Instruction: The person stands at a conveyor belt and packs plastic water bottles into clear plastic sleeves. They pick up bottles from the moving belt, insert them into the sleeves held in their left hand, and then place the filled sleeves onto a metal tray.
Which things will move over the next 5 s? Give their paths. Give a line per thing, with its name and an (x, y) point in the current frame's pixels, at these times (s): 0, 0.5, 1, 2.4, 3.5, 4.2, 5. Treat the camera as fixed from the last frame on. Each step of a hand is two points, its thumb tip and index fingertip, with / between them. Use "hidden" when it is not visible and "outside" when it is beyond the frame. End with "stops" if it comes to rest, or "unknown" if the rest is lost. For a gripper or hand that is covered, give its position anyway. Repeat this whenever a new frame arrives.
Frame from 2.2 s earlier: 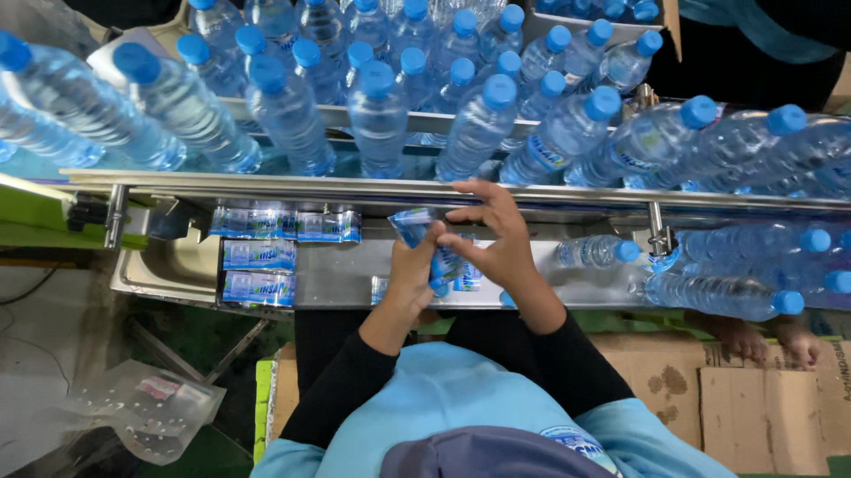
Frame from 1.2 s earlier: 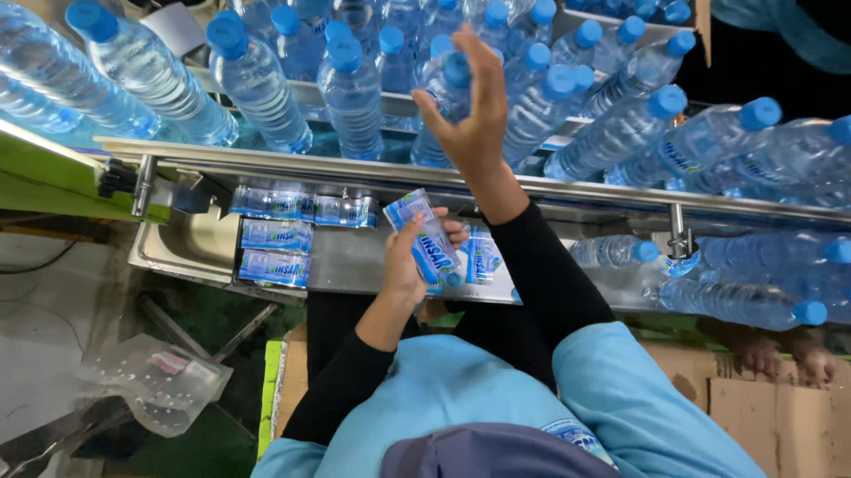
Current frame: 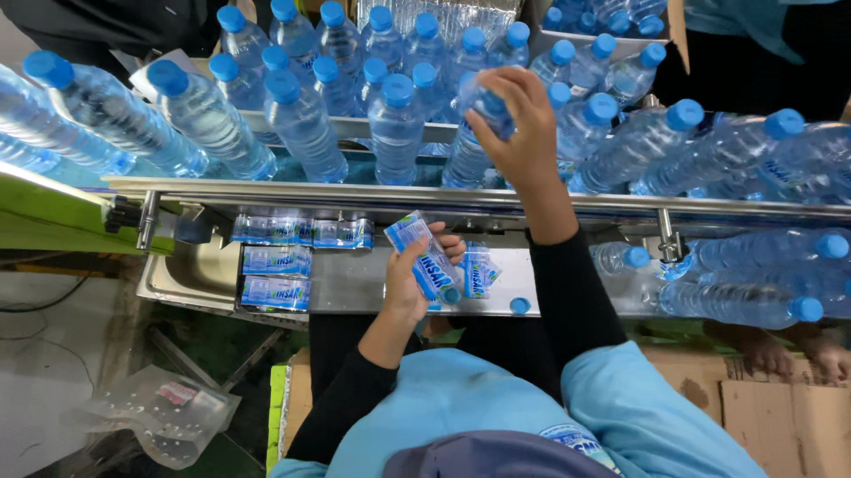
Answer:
stack of blue label sleeves: (423, 255) (432, 254) (441, 259) (424, 244) (428, 245) (356, 244) (384, 241)
left hand: (428, 238)/(441, 228) (447, 244)/(453, 224) (461, 242)/(460, 241) (432, 235)/(436, 226) (433, 226)/(434, 224) (363, 235)/(366, 212) (379, 217)/(388, 217)
right hand: (468, 109)/(481, 80) (537, 112)/(601, 71) (466, 257)/(493, 213) (445, 234)/(448, 236) (441, 230)/(452, 221) (327, 126)/(350, 63) (389, 196)/(390, 194)

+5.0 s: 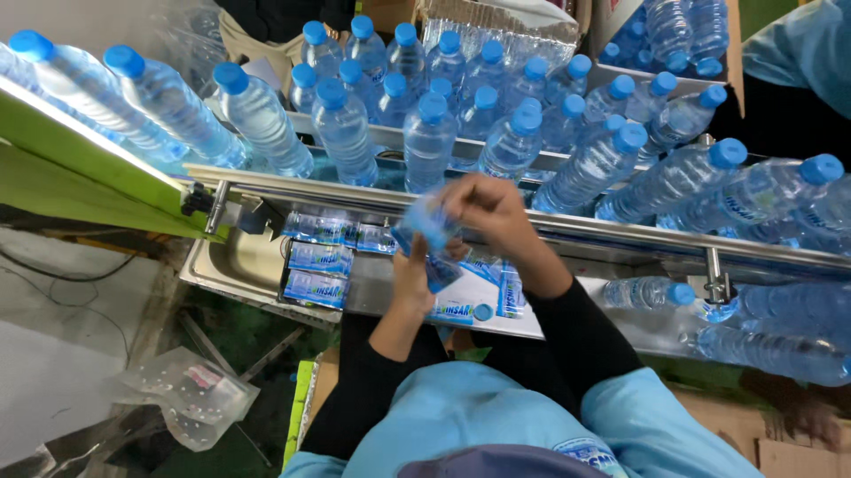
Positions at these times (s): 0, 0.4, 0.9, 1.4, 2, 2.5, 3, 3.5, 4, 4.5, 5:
stack of blue label sleeves: (425, 252) (420, 250) (446, 254) (456, 257) (467, 254) (466, 249) (472, 257) (468, 260) (478, 258) (503, 273) (521, 275)
single blue label sleeve: (428, 219) (478, 123) hidden hidden hidden hidden hidden hidden hidden hidden hidden
single blue label sleeve: hidden hidden hidden hidden (501, 229) (541, 156) hidden hidden hidden hidden hidden
single blue label sleeve: hidden hidden hidden hidden hidden hidden (528, 204) (581, 147) hidden hidden hidden
single blue label sleeve: hidden hidden hidden hidden hidden hidden hidden hidden hidden (592, 219) (660, 169)
left hand: (424, 229)/(431, 230) (422, 241)/(428, 215) (454, 239)/(450, 230) (470, 244)/(477, 226) (461, 225)/(491, 234) (478, 237)/(478, 217) (482, 232)/(494, 238) (472, 233)/(488, 236) (491, 244)/(500, 233) (518, 242)/(530, 256) (531, 260)/(543, 242)
right hand: (446, 209)/(446, 208) (466, 125)/(462, 116) (475, 239)/(475, 241) (499, 121)/(509, 100) (540, 206)/(547, 207) (525, 162)/(586, 109) (538, 212)/(542, 216) (601, 167)/(589, 170) (601, 177)/(681, 137) (604, 228)/(604, 228) (665, 155)/(734, 122)

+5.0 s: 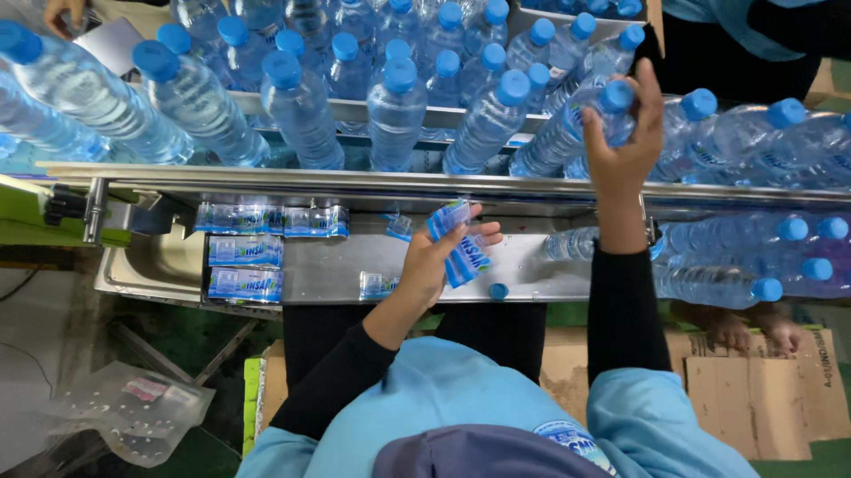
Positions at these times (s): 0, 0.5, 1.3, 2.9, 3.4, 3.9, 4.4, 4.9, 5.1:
stack of blue label sleeves: (303, 220) (303, 220) (303, 220) (303, 220) (318, 222) (319, 217) (424, 269) (440, 231) (431, 235)
left hand: (466, 227)/(478, 206) (483, 229)/(476, 241) (481, 214)/(489, 240) (297, 264)/(294, 256) (336, 227)/(329, 210) (324, 204)/(321, 218) (415, 277)/(407, 281) (467, 254)/(482, 208) (450, 232)/(469, 219)
right hand: (587, 103)/(649, 63) (518, 236)/(522, 238) (537, 215)/(595, 170) (557, 198)/(561, 200) (385, 307)/(387, 303) (385, 305)/(386, 300) (423, 302)/(413, 250) (451, 253)/(451, 243) (451, 256)/(446, 243)

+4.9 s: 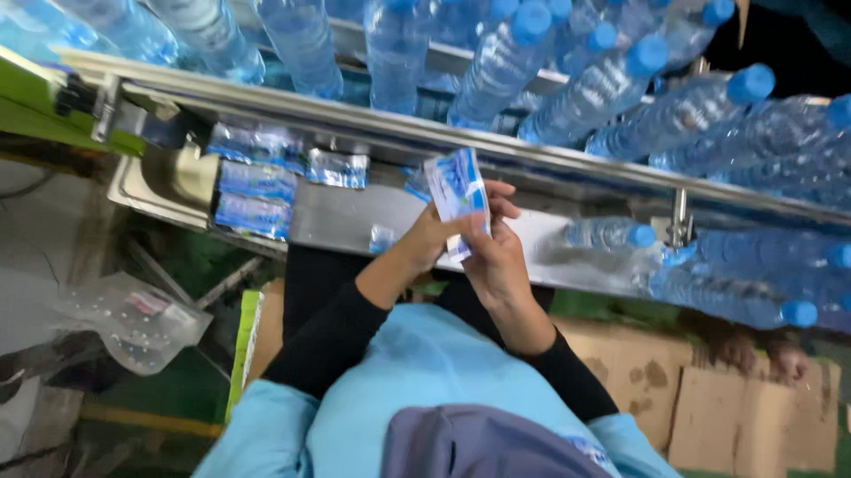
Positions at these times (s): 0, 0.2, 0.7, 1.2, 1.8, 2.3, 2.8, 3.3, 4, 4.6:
stack of blue label sleeves: (457, 197) (447, 199) (478, 268) (449, 206) (465, 233) (440, 210) (432, 212) (444, 207) (466, 193) (460, 199)
single blue label sleeve: hidden hidden hidden hidden hidden (468, 198) (543, 71) (552, 47) hidden hidden
single blue label sleeve: hidden hidden hidden hidden hidden hidden hidden hidden (509, 185) (616, 97)
left hand: (482, 227)/(508, 181) (468, 201)/(490, 190) (496, 269)/(487, 302) (484, 218)/(481, 169) (497, 229)/(493, 217) (461, 203)/(453, 188) (449, 201)/(468, 195) (466, 196)/(474, 204) (480, 164)/(492, 178) (486, 179)/(490, 182)
right hand: (464, 223)/(466, 213) (464, 227)/(462, 212) (489, 262)/(490, 237) (474, 209)/(473, 211) (472, 246)/(491, 216) (482, 215)/(492, 206) (525, 112)/(529, 78) (558, 37)/(573, 26) (548, 176)/(555, 176) (602, 98)/(708, 45)

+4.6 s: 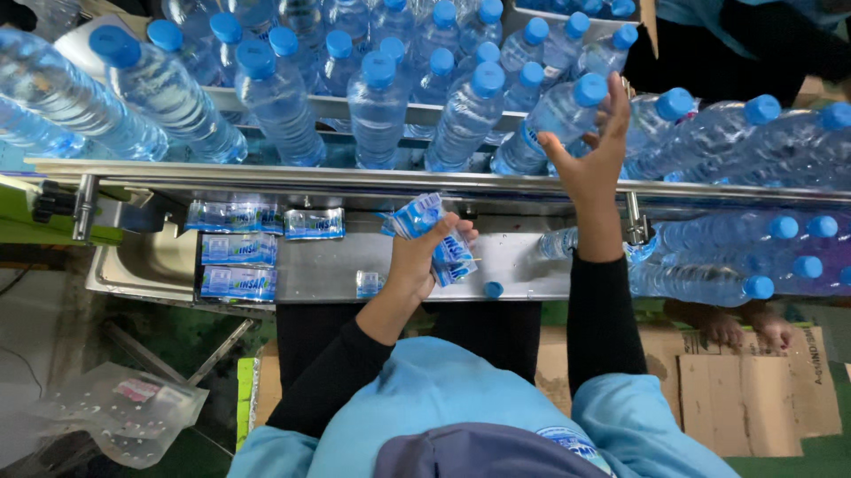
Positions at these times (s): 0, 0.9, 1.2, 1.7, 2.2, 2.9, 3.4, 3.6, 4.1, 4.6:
single blue label sleeve: hidden (501, 78) (519, 118) hidden hidden hidden hidden hidden hidden hidden
single blue label sleeve: hidden hidden hidden (498, 193) (550, 120) hidden hidden hidden hidden hidden
left hand: (454, 215)/(459, 217) (447, 227)/(454, 217) (452, 220)/(458, 216) (438, 217)/(450, 216) (457, 232)/(458, 217) (433, 217)/(452, 223) (448, 221)/(450, 221) (449, 221)/(446, 219) (442, 228)/(452, 222) (447, 230)/(445, 225)
right hand: (541, 128)/(616, 75) (503, 75)/(506, 78) (501, 134)/(585, 82) (528, 184)/(533, 188) (542, 121)/(611, 63) (522, 119)/(528, 122) (499, 152)/(574, 96) (463, 222)/(472, 209) (542, 77)/(543, 75) (484, 217)/(528, 180)

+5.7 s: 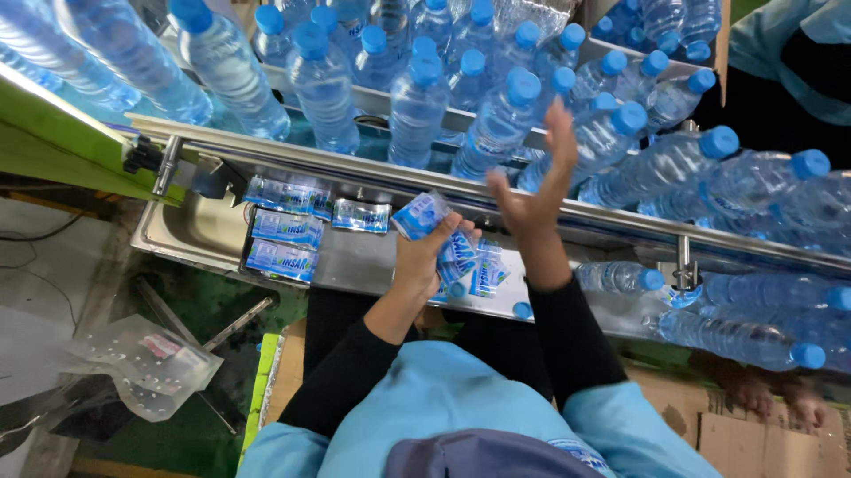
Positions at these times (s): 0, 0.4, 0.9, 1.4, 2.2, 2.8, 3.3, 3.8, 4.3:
stack of blue label sleeves: (437, 236) (444, 241) (441, 240) (450, 239) (392, 233) (415, 227) (419, 242) (430, 235) (387, 231)
single blue label sleeve: hidden (511, 168) (523, 127) hidden hidden hidden hidden hidden hidden
single blue label sleeve: hidden hidden hidden hidden hidden (438, 210) (451, 99) hidden hidden
left hand: (457, 218)/(454, 217) (445, 216)/(467, 214) (464, 228)/(465, 215) (465, 219)/(457, 229) (410, 215)/(413, 202) (434, 214)/(429, 205) (430, 226)/(445, 216) (447, 218)/(446, 214) (359, 210)/(399, 200)
right hand: (478, 176)/(542, 121) (527, 168)/(535, 169) (510, 129)/(580, 79) (474, 227)/(485, 221) (392, 97)/(433, 39) (454, 197)/(459, 193) (450, 81)/(457, 54) (442, 223)/(473, 183) (385, 148)/(394, 142)

